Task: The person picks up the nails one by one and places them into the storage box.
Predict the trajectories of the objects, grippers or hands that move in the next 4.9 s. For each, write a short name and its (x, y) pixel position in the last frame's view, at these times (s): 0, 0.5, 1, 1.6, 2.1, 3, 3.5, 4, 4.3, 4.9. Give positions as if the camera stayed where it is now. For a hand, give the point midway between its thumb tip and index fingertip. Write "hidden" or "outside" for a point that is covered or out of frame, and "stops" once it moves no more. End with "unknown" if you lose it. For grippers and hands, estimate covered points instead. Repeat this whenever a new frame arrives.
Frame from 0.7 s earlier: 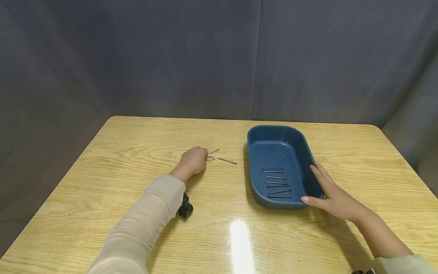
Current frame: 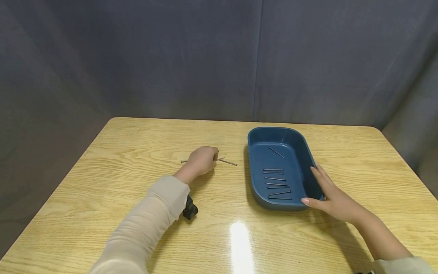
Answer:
thin metal nail: (225, 157) (236, 154) (255, 153) (275, 156) (279, 158) (281, 162) (279, 165) stops

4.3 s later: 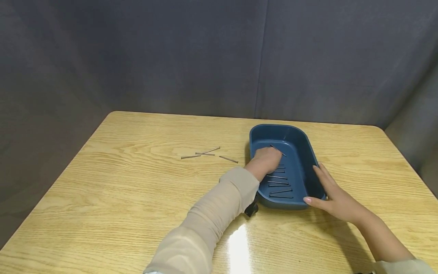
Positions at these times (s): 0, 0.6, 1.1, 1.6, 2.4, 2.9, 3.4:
left hand: (275, 157) (275, 157) (275, 158) (276, 157) (282, 154) (268, 149) unknown

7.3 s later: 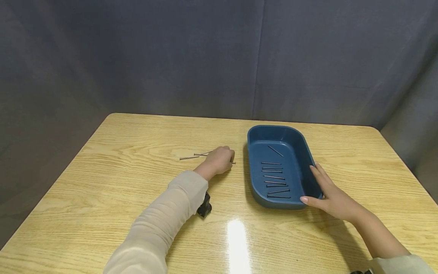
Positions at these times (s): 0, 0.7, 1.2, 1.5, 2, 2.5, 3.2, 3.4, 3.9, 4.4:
thin metal nail: (232, 162) (233, 163) (236, 159) (237, 155) (245, 154) (257, 153) (267, 154) (270, 155) (273, 156) (276, 157)
left hand: (231, 162) (233, 163) (236, 160) (238, 155) (246, 153) (256, 152) (266, 153) (268, 154) (270, 156) (270, 157)

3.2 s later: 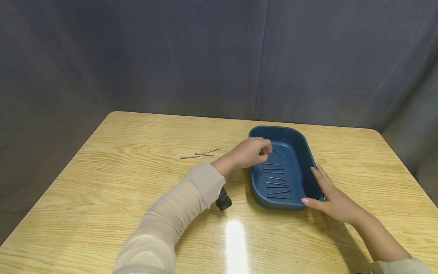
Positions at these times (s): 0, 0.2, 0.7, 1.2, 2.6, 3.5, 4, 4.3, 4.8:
thin metal nail: (268, 155) (271, 155) (274, 157) (277, 157) (280, 159) hidden hidden hidden hidden
left hand: (266, 154) (268, 154) (271, 156) stops

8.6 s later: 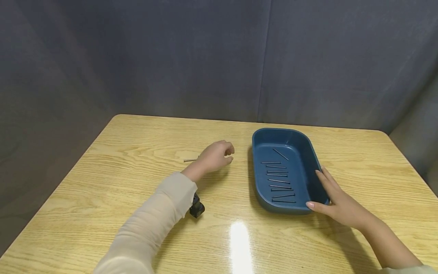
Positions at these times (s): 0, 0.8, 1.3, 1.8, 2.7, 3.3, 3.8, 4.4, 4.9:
thin metal nail: (207, 157) (207, 157) (209, 157) (208, 157) (209, 158) (216, 155) (229, 156) (246, 154) (262, 154)
left hand: (233, 155) (216, 155) (207, 155) (205, 156) (204, 156) (213, 156) (224, 155) (239, 153) (251, 154)

